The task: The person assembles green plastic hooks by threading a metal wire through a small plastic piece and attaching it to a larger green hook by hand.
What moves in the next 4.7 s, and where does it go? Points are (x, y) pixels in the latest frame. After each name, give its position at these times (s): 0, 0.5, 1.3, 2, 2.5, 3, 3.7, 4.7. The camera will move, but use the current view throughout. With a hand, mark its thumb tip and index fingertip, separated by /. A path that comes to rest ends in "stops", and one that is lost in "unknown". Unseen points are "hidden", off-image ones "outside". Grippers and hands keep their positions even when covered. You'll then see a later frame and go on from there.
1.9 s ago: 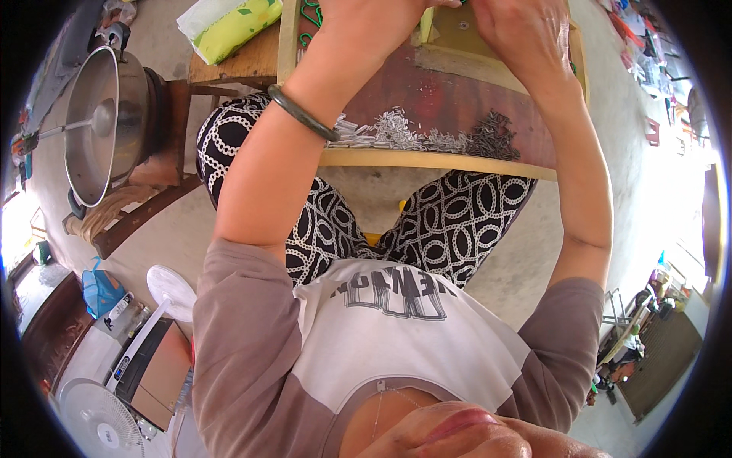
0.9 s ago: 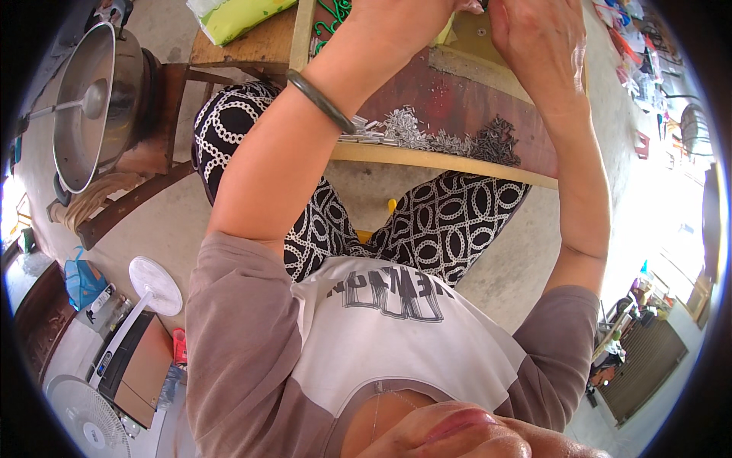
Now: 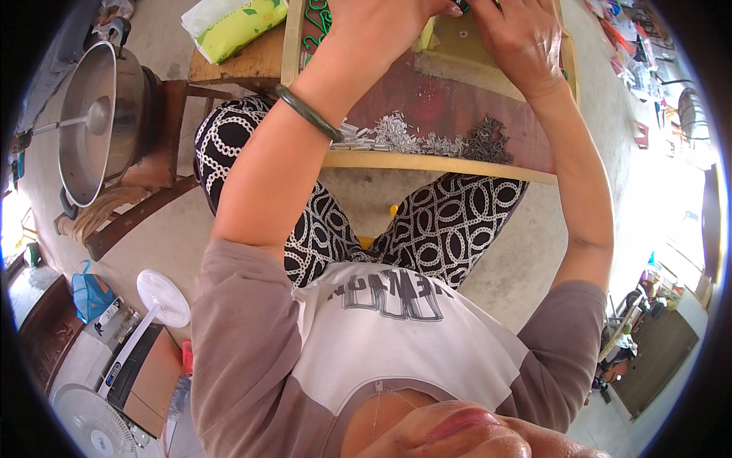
small silver metal tube: hidden hidden hidden hidden hidden hidden (430, 70) (446, 82)
left hand: outside (444, 0)/outside (445, 1)/outside (450, 5)/outside outside outside/(343, 8) (415, 76)/(419, 64) (438, 84)/(439, 77)
right hand: (471, 7)/outside outside outside outside (531, 49)/(526, 35) (354, 84)/(349, 78) (443, 67)/(431, 59) (476, 110)/(474, 103)

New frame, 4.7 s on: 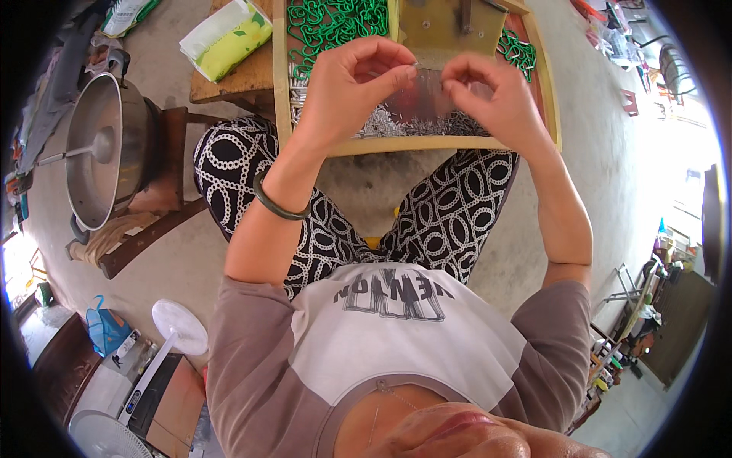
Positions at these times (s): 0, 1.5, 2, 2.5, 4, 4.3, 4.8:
small silver metal tube: (414, 68) (385, 58) (381, 61) (387, 57) (388, 46) (392, 47) (398, 53)
left hand: (407, 70)/(407, 64) (376, 46)/(375, 46) (370, 47)/(369, 45) (385, 56)/(386, 54) (382, 50)/(382, 43) (379, 53)/(378, 41) (385, 58)/(391, 52)
right hand: (449, 89)/(446, 84) (402, 100)/(398, 95) (384, 101)/(379, 96) (410, 54)/(403, 47) (406, 48)/(399, 37) (404, 43)/(400, 44) (408, 51)/(403, 53)

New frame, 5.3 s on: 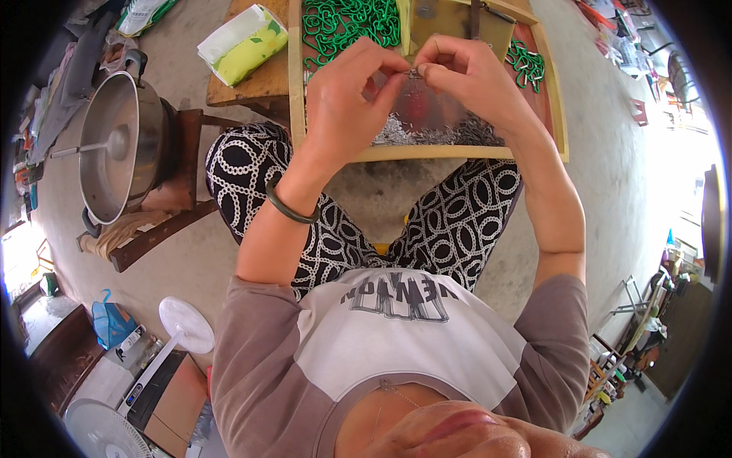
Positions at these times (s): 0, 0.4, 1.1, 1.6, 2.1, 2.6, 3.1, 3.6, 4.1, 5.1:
green carabiner hook: hidden hidden hidden hidden hidden (405, 40) (429, 17) outside (423, 1) hidden
small silver metal tube: (413, 71) (406, 66) hidden hidden hidden hidden hidden (412, 1) (411, 2) hidden
left hand: (398, 75)/(399, 67) (401, 73)/(397, 60) (341, 25)/(333, 18) (311, 27)/(316, 22) (301, 25)/(306, 21) (392, 61)/(393, 58) (411, 27)/(406, 28) (415, 10)/(392, 13) (413, 18)/(390, 20) (403, 14)/outside
right hand: (418, 71)/(415, 70) (421, 65)/(412, 53) outside (412, 11)/(404, 6) (402, 71)/(402, 64) (407, 74)/(408, 64) (434, 28)/outside (431, 15)/outside (431, 15)/outside (433, 3)/outside

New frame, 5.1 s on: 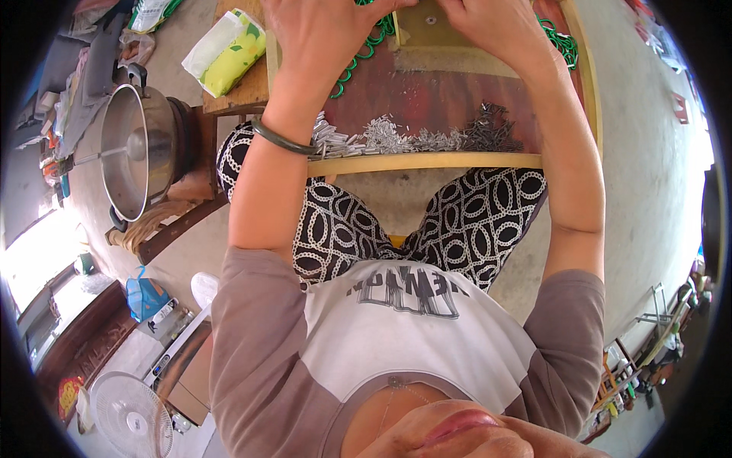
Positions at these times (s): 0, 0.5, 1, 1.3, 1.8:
right hand: outside outside outside (453, 19)/outside (429, 127)/(423, 120)

